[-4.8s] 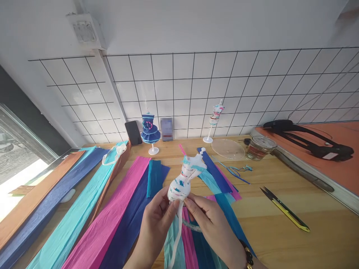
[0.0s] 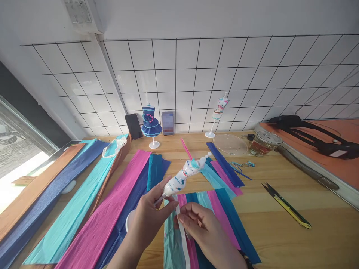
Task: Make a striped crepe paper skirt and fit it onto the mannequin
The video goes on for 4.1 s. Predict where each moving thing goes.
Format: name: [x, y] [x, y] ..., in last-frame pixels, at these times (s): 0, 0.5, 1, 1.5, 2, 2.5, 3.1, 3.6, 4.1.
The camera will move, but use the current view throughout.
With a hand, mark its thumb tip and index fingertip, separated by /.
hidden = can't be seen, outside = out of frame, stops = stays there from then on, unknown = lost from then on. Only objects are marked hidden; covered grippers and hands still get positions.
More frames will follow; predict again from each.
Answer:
white miniature mannequin with teal trim: [181, 177] [181, 178] [182, 178] [186, 183] [186, 183] [188, 185] [186, 181] [177, 176] [174, 174]
black thread snips: [272, 191] [273, 192] [232, 196] [192, 205] [190, 206] [190, 206] [191, 206] [245, 190] hidden
thin roll of white double-sided tape: [181, 220] [187, 220] [184, 220] [181, 232] [182, 231] [182, 234] [181, 230] stops
left hand: [175, 202]/[172, 178] [178, 201]/[171, 177] [180, 203]/[178, 179] [186, 217]/[187, 191] [190, 217]/[189, 193] [188, 217]/[189, 193] [187, 219]/[184, 199] [182, 212]/[178, 196] [180, 207]/[176, 191]
right hand: [178, 213]/[179, 221] [276, 198]/[270, 190] [239, 196]/[232, 192] [195, 201]/[198, 203] [191, 202]/[197, 204] [189, 202]/[195, 205] [195, 204]/[200, 204] [250, 194]/[246, 193] [245, 209]/[240, 204]

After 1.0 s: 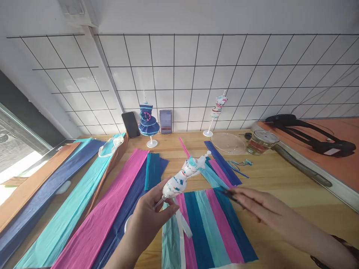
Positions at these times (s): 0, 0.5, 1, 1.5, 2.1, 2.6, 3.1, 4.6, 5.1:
white miniature mannequin with teal trim: [181, 178] [184, 183] [185, 183] [187, 185] [184, 181] [176, 176] [172, 174] [162, 165] [159, 164]
black thread snips: [231, 196] [191, 206] [189, 207] [189, 207] [190, 207] [243, 188] hidden [269, 197] [269, 197]
thin roll of white double-sided tape: [183, 223] [180, 235] [181, 235] [181, 237] [180, 233] [180, 233] [180, 233] [317, 196] [304, 189]
left hand: [178, 203]/[176, 179] [185, 218]/[185, 191] [189, 218]/[188, 193] [187, 218]/[188, 192] [185, 219]/[183, 199] [180, 213]/[176, 196] [178, 208]/[175, 191] [170, 185]/[166, 189] [165, 185]/[161, 194]
right hand: [238, 195]/[230, 191] [194, 201]/[197, 203] [190, 202]/[196, 204] [188, 202]/[194, 205] [193, 205]/[199, 204] [248, 192]/[243, 192] [243, 208]/[238, 203] [315, 204]/[321, 205] [272, 195]/[264, 187]

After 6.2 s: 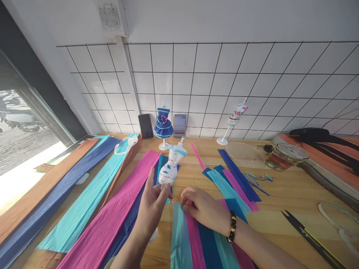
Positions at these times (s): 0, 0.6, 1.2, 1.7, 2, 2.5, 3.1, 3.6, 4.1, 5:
white miniature mannequin with teal trim: [171, 167] [166, 167] [172, 167] [198, 147] [214, 142] [197, 133] [211, 137] [215, 138] [217, 138] [219, 138]
striped crepe paper sheet: [206, 239] [209, 243] [199, 227] [229, 211] [249, 193] [256, 191] [235, 201] stops
left hand: [170, 182]/[152, 168] [178, 191]/[161, 167] [170, 186]/[158, 168] [197, 160]/[193, 148] [233, 168]/[202, 142] [204, 147]/[201, 150] [213, 150]/[203, 140] [215, 155]/[202, 142] [216, 153]/[204, 140] [212, 153]/[206, 140]
right hand: [186, 206]/[183, 207] [186, 207]/[187, 213] [181, 190]/[179, 195] [215, 164]/[209, 170] [249, 144]/[240, 150] [249, 149]/[240, 151] [225, 162]/[218, 165] [223, 159]/[224, 169] stops

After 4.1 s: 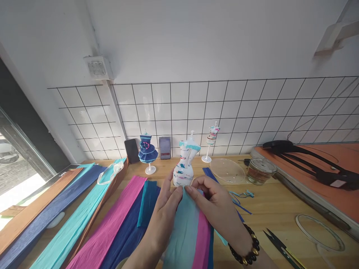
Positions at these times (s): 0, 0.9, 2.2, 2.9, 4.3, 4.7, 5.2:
left hand: [181, 183]/[176, 168] [178, 183]/[177, 168] [186, 185]/[188, 177] [183, 187]/[176, 169] [180, 189]/[175, 168] [182, 190]/[176, 169] [184, 190]/[179, 168]
right hand: [188, 186]/[192, 194] [188, 186]/[193, 195] [189, 187]/[189, 193] [190, 193]/[187, 195] [192, 196]/[184, 197] [192, 191]/[191, 195] [192, 190]/[194, 196]

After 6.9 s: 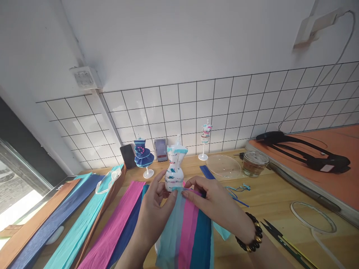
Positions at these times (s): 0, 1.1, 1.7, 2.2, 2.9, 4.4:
right hand: [185, 191]/[185, 193] [186, 190]/[183, 194] [187, 191]/[185, 197] [184, 191]/[187, 196] [183, 193]/[185, 201] [185, 197]/[182, 199]

